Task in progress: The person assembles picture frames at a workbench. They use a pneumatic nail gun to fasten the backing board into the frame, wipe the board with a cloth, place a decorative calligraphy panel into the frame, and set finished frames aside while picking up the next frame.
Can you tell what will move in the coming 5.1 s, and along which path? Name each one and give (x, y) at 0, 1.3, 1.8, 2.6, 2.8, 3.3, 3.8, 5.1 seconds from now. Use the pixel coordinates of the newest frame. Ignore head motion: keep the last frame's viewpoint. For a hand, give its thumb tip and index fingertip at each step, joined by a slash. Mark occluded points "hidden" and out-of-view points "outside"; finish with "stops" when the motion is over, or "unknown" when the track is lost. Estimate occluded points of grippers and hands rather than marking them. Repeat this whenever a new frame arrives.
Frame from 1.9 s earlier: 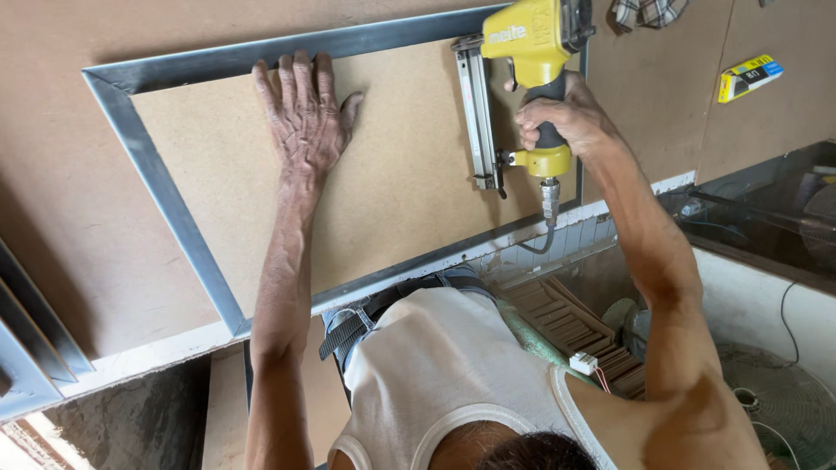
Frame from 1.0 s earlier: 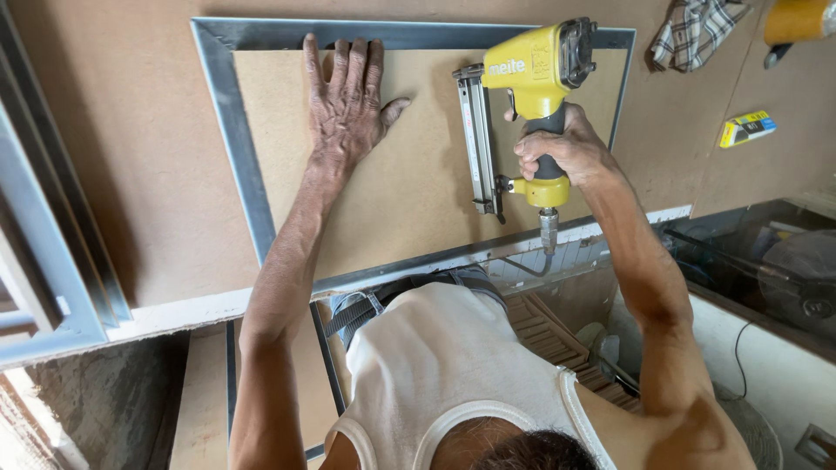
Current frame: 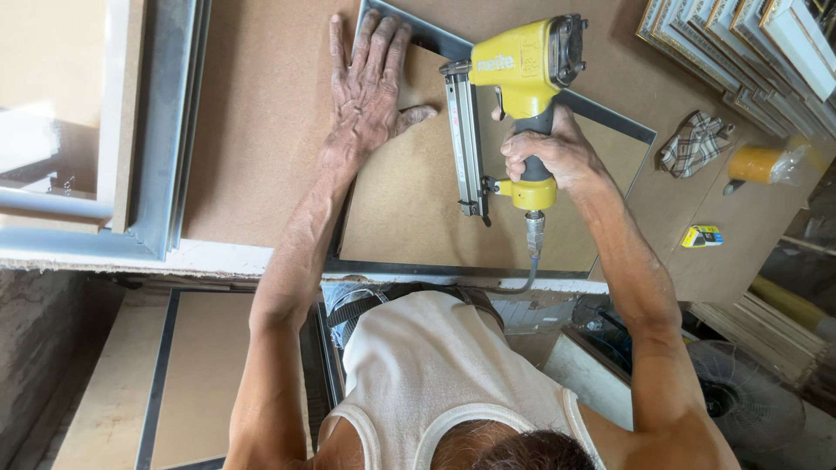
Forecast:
yellow pneumatic nail gun: (517, 115) (435, 204) (436, 210) (469, 275) (463, 281) (477, 288) (531, 312) (584, 321)
white and gold picture frame with backing board: (490, 176) (420, 194) (424, 201) (500, 227) (482, 235) (498, 239) (485, 231) (478, 220)
left hand: (435, 119)/(395, 33) (373, 226)/(348, 200) (371, 216)/(348, 190) (372, 229)/(386, 209) (378, 232)/(389, 211) (383, 236)/(389, 212) (463, 267)/(510, 215) (518, 269)/(557, 228)
right hand: (509, 149)/(498, 114) (445, 248)/(428, 212) (446, 254)/(430, 219) (469, 312)/(456, 278) (463, 317)/(452, 283) (474, 324)/(467, 291) (520, 338)/(516, 309) (574, 343)/(572, 317)

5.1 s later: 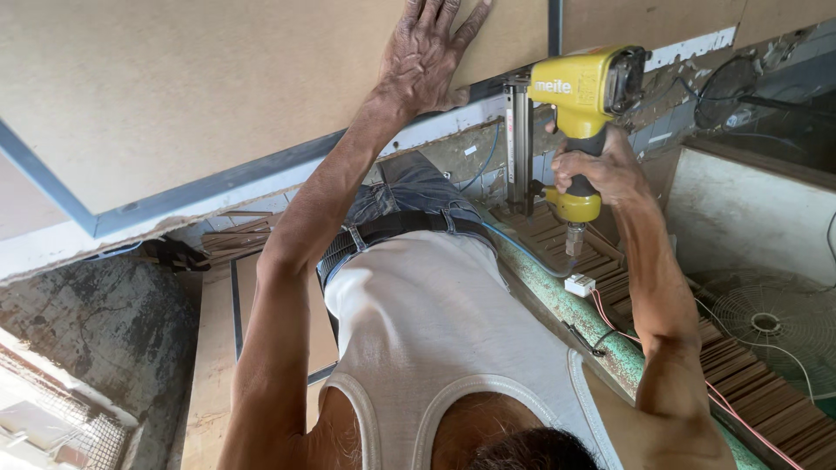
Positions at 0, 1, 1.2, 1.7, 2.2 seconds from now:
yellow pneumatic nail gun: (570, 128) outside outside outside outside
white and gold picture frame with backing board: (261, 59) outside outside outside outside
left hand: (462, 96)/outside (371, 23)/outside outside outside (44, 152)/(85, 116)
right hand: (559, 167)/(551, 130) (659, 2)/outside outside outside outside

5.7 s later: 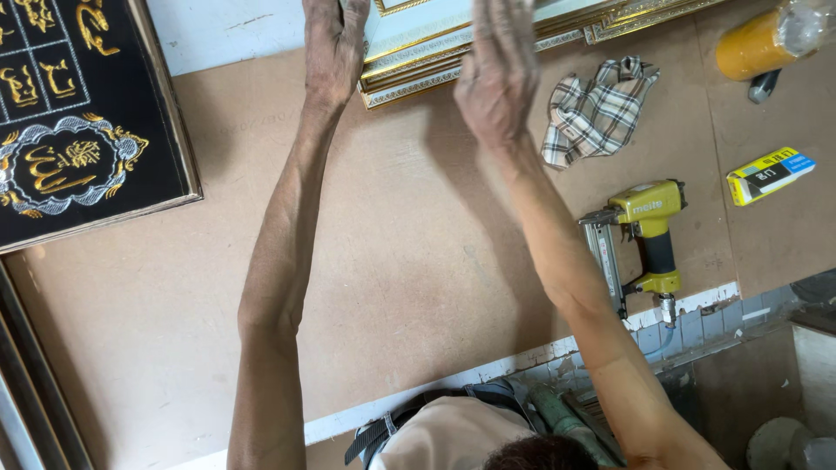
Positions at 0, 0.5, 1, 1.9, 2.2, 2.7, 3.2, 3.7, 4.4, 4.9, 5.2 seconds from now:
white and gold picture frame with backing board: (418, 16) outside stops
white and gold picture frame with glass: outside outside outside outside outside outside outside (336, 297) (397, 362) (361, 181) (326, 272)
left hand: outside (325, 67)/(278, 7) (198, 368)/(192, 359) outside outside outside outside (198, 465)/(166, 414) outside/(135, 429) (11, 323)/(49, 313) (77, 359)/(87, 335)

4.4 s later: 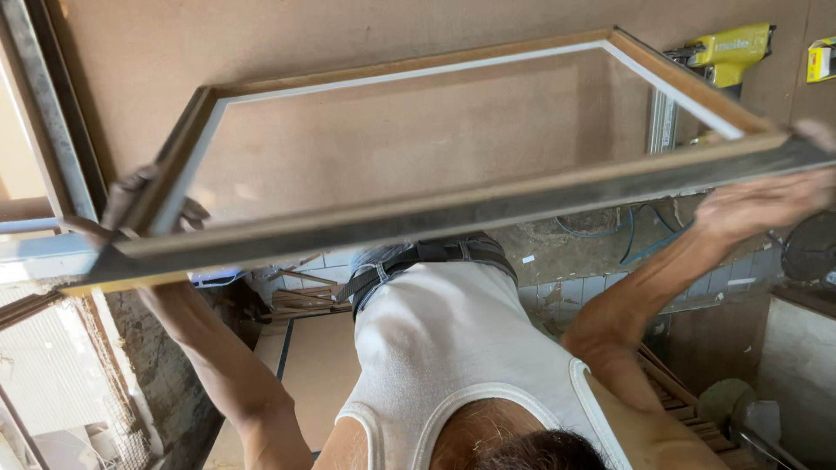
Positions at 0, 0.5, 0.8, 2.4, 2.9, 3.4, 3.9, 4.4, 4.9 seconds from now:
white and gold picture frame with glass: (444, 144) outside (373, 61) (420, 98) (412, 117) (411, 115) (399, 115) (394, 116) (416, 120)
plaid cloth: outside outside outside outside outside (654, 33) (523, 106) (538, 94) (299, 158)
left hand: (100, 194)/(168, 157) outside (118, 47)/(127, 37) (266, 68)/(255, 66) (220, 177)/(204, 164) (185, 147)/(193, 138) (192, 94)/(195, 73) (195, 97)/(196, 91) (203, 109)/(199, 100)
right hand: (772, 148)/(785, 111) outside (666, 6)/outside (602, 159)/(604, 134) unknown

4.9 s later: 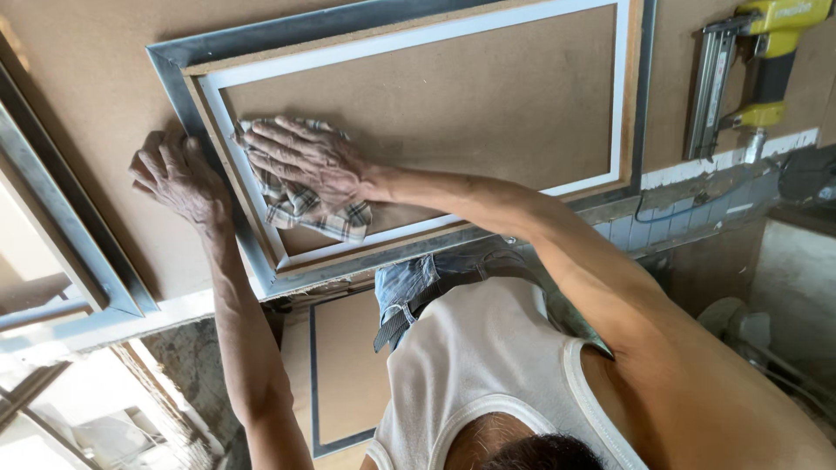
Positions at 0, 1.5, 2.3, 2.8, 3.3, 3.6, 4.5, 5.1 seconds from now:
plaid cloth: (303, 180) (357, 193) (351, 212) (348, 223) (429, 172) (343, 166) outside outside
right hand: (299, 230)/(248, 153) (349, 230)/(313, 157) unknown

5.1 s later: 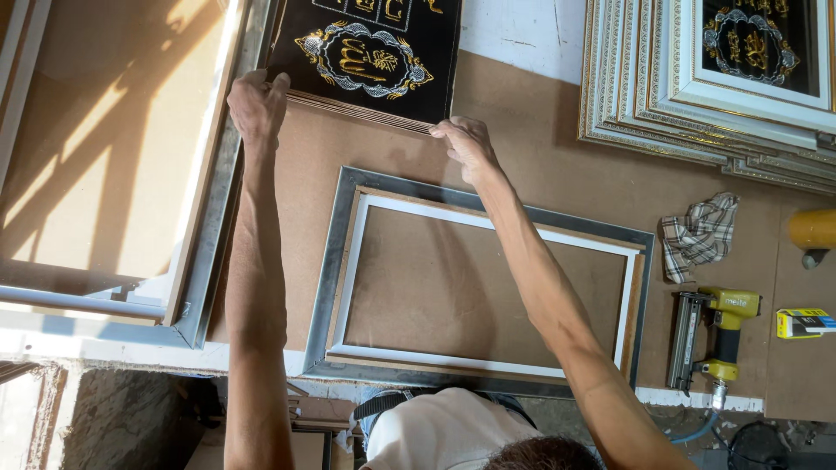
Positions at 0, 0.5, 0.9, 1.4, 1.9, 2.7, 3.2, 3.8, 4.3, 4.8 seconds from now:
black calligraphy panel with tan back: (368, 46) (416, 16) (623, 108) (436, 303) (485, 281) (485, 290) (477, 294) (477, 286) (467, 291) (468, 284)
left hand: (287, 71)/(263, 63) (308, 65)/(301, 58) (143, 40)/(204, 21) (286, 282)/(262, 243) (358, 233)/(328, 191) (364, 205)/(368, 178) (364, 212)/(370, 192) (351, 358)/(308, 303) (344, 369)/(307, 325) (536, 310)/(529, 261)
right hand: (435, 128)/(448, 134) (504, 68)/(511, 60) (701, 237)/(712, 191) (607, 349)/(605, 320) (617, 357)/(632, 337) (608, 373)/(627, 348) (595, 397)/(617, 369) (610, 293)/(635, 260) (613, 273)/(628, 235) (617, 279)/(639, 257)

